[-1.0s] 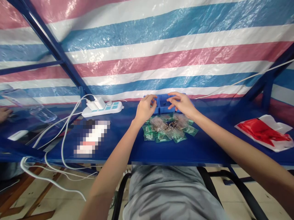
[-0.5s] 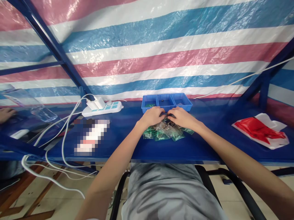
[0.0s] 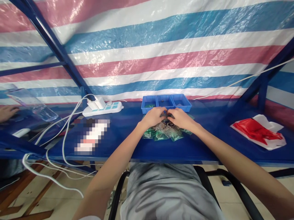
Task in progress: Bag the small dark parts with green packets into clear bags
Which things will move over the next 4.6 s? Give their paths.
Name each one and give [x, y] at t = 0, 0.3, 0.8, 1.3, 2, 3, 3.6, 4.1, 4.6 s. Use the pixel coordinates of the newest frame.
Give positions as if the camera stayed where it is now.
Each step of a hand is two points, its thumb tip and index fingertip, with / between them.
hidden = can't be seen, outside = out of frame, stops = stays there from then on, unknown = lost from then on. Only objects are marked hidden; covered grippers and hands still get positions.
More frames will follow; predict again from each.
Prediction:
small clear plastic bag: hidden [166, 112] [166, 109] [168, 109] [167, 108] [165, 109] [166, 107] [179, 96] [179, 99]
left hand: [164, 117]/[168, 113] [163, 113]/[168, 109] [159, 109]/[165, 107] [165, 109]/[167, 109] [162, 109]/[169, 105] [166, 110]/[167, 106] [165, 109]/[167, 102] [163, 107]/[166, 102] [163, 113]/[166, 110]
right hand: [169, 118]/[166, 116] [170, 113]/[167, 110] [169, 109]/[170, 106] [169, 107]/[169, 108] [169, 109]/[168, 110] [168, 107]/[167, 112] [169, 107]/[166, 108] [182, 96]/[180, 91] [177, 106]/[175, 107]

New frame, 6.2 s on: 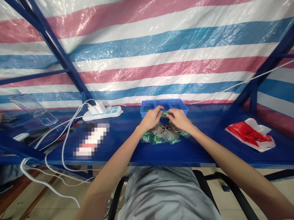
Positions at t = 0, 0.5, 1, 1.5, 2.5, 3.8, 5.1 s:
green packet: [165, 114] [164, 113] [165, 111] [164, 110] [164, 110] [165, 111] [148, 110]
left hand: [162, 112]/[164, 110] [163, 111]/[163, 110] [159, 112]/[164, 109] [161, 110]/[161, 111] [160, 112]/[164, 108] [163, 111]/[164, 109] [161, 116]/[165, 117]
right hand: [167, 115]/[169, 118] [167, 113]/[170, 116] [167, 110]/[169, 109] [167, 108]/[168, 113] [166, 110]/[167, 106] [168, 111]/[166, 110] [166, 125]/[165, 127]

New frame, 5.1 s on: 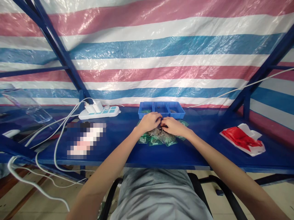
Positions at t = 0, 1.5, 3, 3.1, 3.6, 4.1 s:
small dark part: [161, 125] [163, 117] stops
right hand: [164, 127]/[162, 129] [163, 119]/[163, 121] [165, 115]/[164, 119] [165, 115]/[164, 119] [162, 118]/[163, 122] [164, 118]/[162, 120]

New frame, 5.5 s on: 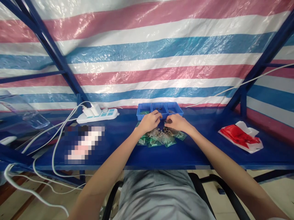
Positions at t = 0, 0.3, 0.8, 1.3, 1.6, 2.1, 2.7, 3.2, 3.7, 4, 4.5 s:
left hand: [159, 118]/[161, 119] [160, 120]/[163, 118] [162, 119]/[164, 117] [159, 117]/[160, 117] [162, 117]/[161, 117] [159, 117]/[164, 112] [163, 117]/[164, 117] [163, 114]/[163, 115] [162, 114]/[160, 115] [162, 113]/[160, 115] [162, 113]/[161, 112]
right hand: [165, 125]/[168, 124] [164, 121]/[167, 121] [162, 122]/[162, 116] [164, 118]/[161, 118] [164, 116]/[163, 117] [164, 113]/[165, 113] [165, 114]/[164, 114] [164, 114]/[163, 114] [161, 115]/[162, 111] [162, 115]/[163, 111] [163, 113]/[164, 114]

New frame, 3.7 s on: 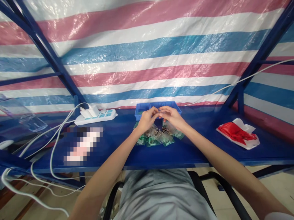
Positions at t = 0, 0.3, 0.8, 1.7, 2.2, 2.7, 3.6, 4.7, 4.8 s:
small clear plastic bag: [159, 113] [159, 114] [160, 113] [160, 113] [159, 113] [162, 111] [169, 110] stops
left hand: [160, 114]/[158, 114] [160, 113]/[158, 114] [160, 113]/[158, 111] [161, 114]/[159, 111] [157, 113]/[157, 113] [161, 112]/[162, 112] [156, 117]/[159, 115] [157, 120]/[160, 119] [157, 120]/[160, 119]
right hand: [159, 115]/[159, 110] [159, 115]/[160, 111] [161, 112]/[162, 114] [162, 110]/[164, 113] [163, 117]/[158, 111] [165, 110]/[165, 111] [163, 121]/[163, 122] [163, 126]/[160, 121] [163, 126]/[160, 121]

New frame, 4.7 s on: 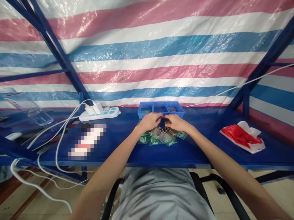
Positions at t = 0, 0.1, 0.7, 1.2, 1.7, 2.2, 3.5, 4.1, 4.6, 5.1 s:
green packet: hidden hidden hidden [165, 117] [165, 114] [164, 114] [161, 113] [164, 110] [163, 110] [160, 109]
left hand: [160, 119]/[163, 118] [160, 119]/[163, 119] [159, 118]/[162, 116] [161, 120]/[163, 119] [164, 117]/[161, 119] [161, 112]/[164, 108] [163, 117]/[165, 106] [164, 116]/[164, 105] [165, 117]/[164, 103] [161, 113]/[162, 103]
right hand: [166, 125]/[163, 120] [166, 125]/[163, 121] [165, 123]/[164, 124] [166, 115]/[164, 117] [167, 111]/[166, 111] [167, 111]/[166, 110] [165, 116]/[162, 116] [166, 112]/[168, 108] [164, 116]/[163, 115] [164, 113]/[164, 111]

